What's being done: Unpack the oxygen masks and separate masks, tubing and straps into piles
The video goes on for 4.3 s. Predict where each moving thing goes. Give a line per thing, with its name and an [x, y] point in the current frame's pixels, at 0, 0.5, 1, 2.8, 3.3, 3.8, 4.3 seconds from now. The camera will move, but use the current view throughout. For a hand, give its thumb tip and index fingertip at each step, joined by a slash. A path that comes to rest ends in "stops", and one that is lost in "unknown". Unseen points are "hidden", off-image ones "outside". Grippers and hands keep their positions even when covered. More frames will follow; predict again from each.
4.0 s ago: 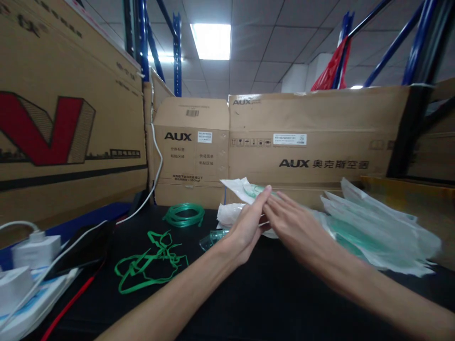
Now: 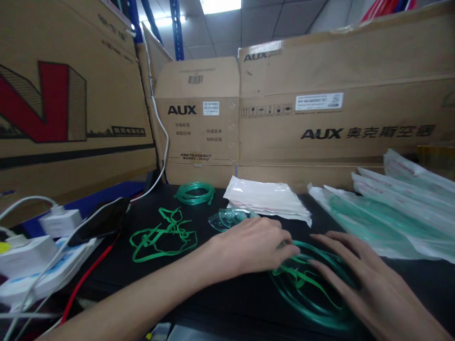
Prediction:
coiled green tubing: [316, 285] [313, 290] [310, 287] [264, 170] [196, 181] [195, 189] [195, 189]
clear green oxygen mask: [280, 249] [286, 265] [291, 276] hidden hidden hidden [261, 264]
green elastic strap: [297, 276] [305, 298] [312, 289] [297, 281] [295, 284] [285, 286] [278, 273]
left hand: [301, 251]/[291, 248] [308, 285]/[297, 275] [288, 288]/[284, 271] [306, 283]/[282, 260] [303, 283]/[277, 269] [303, 292]/[278, 266] [260, 279]/[271, 252]
right hand: [321, 260]/[312, 237] [323, 283]/[300, 268] [325, 273]/[299, 269] [262, 154]/[259, 157] [197, 175]/[201, 173] [239, 205]/[241, 204] [269, 256]/[262, 249]

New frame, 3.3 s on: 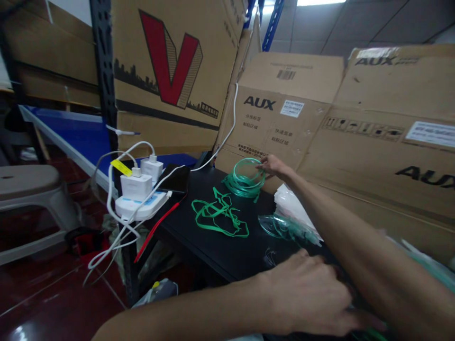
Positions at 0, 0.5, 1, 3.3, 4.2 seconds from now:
coiled green tubing: [249, 173] [244, 181] stops
clear green oxygen mask: hidden hidden [328, 290] outside [424, 259]
green elastic strap: [370, 333] [361, 332] [361, 313] [404, 280] [407, 273]
left hand: outside/[335, 302] outside/[341, 301] [326, 304]/[345, 284] [376, 277]/[361, 277] [387, 294]/[377, 297]
right hand: [252, 168]/[254, 168] [312, 217]/[302, 216] [349, 288]/[326, 274] outside/[448, 252] [439, 265]/[407, 246]

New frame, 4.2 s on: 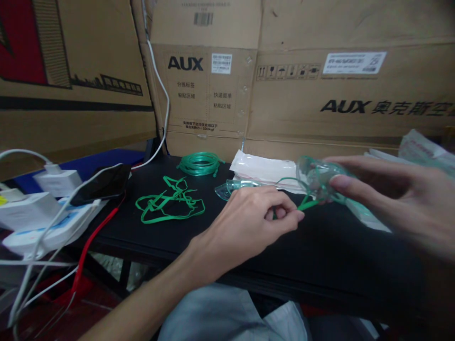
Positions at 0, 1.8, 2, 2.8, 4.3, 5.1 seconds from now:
clear green oxygen mask: [321, 178] hidden [302, 194] [281, 181] [279, 184] [286, 192]
green elastic strap: [299, 197] [157, 194] [175, 198] [168, 197] stops
left hand: [301, 217]/[297, 222] [174, 166]/[166, 169] [194, 172]/[187, 169] [283, 175]/[286, 182] [275, 181]/[275, 187] [283, 181]/[281, 190]

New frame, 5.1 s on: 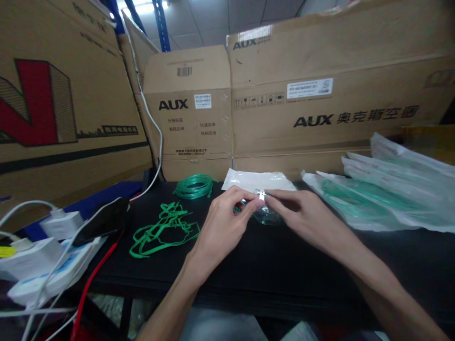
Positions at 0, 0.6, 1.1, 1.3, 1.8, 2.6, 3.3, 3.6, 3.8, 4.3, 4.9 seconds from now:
clear green oxygen mask: [266, 208] [273, 210] [279, 205] [278, 203] [281, 200] [259, 196] [244, 205] stops
small metal nose clip: [260, 195] [260, 206] [260, 206] [257, 202] [239, 220] [215, 243] stops
white plastic mask pouch: hidden hidden hidden hidden hidden hidden hidden hidden hidden [411, 179] [392, 162]
left hand: [261, 199]/[262, 207] [266, 218]/[268, 199] [265, 214]/[269, 197] [259, 210]/[261, 197] [233, 248]/[230, 247] [237, 209]/[239, 200] [242, 206]/[245, 199] [239, 203]/[243, 194] [239, 202]/[244, 194] [238, 196]/[241, 189] [237, 191]/[240, 188]
right hand: [263, 199]/[250, 199] [267, 203]/[256, 200] [270, 204]/[264, 199] [272, 202]/[270, 196] [274, 199]/[272, 194] [263, 199]/[261, 190] [254, 207]/[242, 200] [251, 208]/[244, 193] [260, 192]/[254, 182] [331, 165]/[333, 166] [386, 138]/[389, 140]

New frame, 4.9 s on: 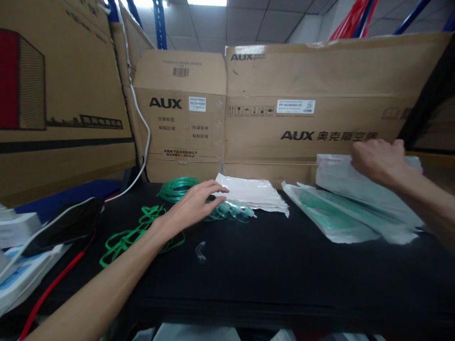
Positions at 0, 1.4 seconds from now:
white plastic mask pouch: [359, 178] [227, 151]
left hand: [226, 197]/[229, 194] [223, 150]/[221, 151]
right hand: [355, 157]/[357, 159] [264, 165]/[267, 171]

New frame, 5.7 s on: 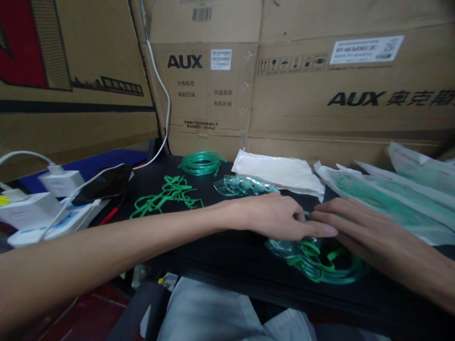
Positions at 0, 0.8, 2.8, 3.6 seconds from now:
coiled green tubing: [331, 258] [320, 253] [286, 153] [201, 153]
clear green oxygen mask: [290, 248] [295, 210] [257, 229] [257, 229]
green elastic strap: [318, 257] [314, 243] [271, 235] [271, 235]
left hand: [347, 241]/[300, 243] [290, 221]/[284, 215] [269, 129]/[259, 147] [198, 149]/[195, 151]

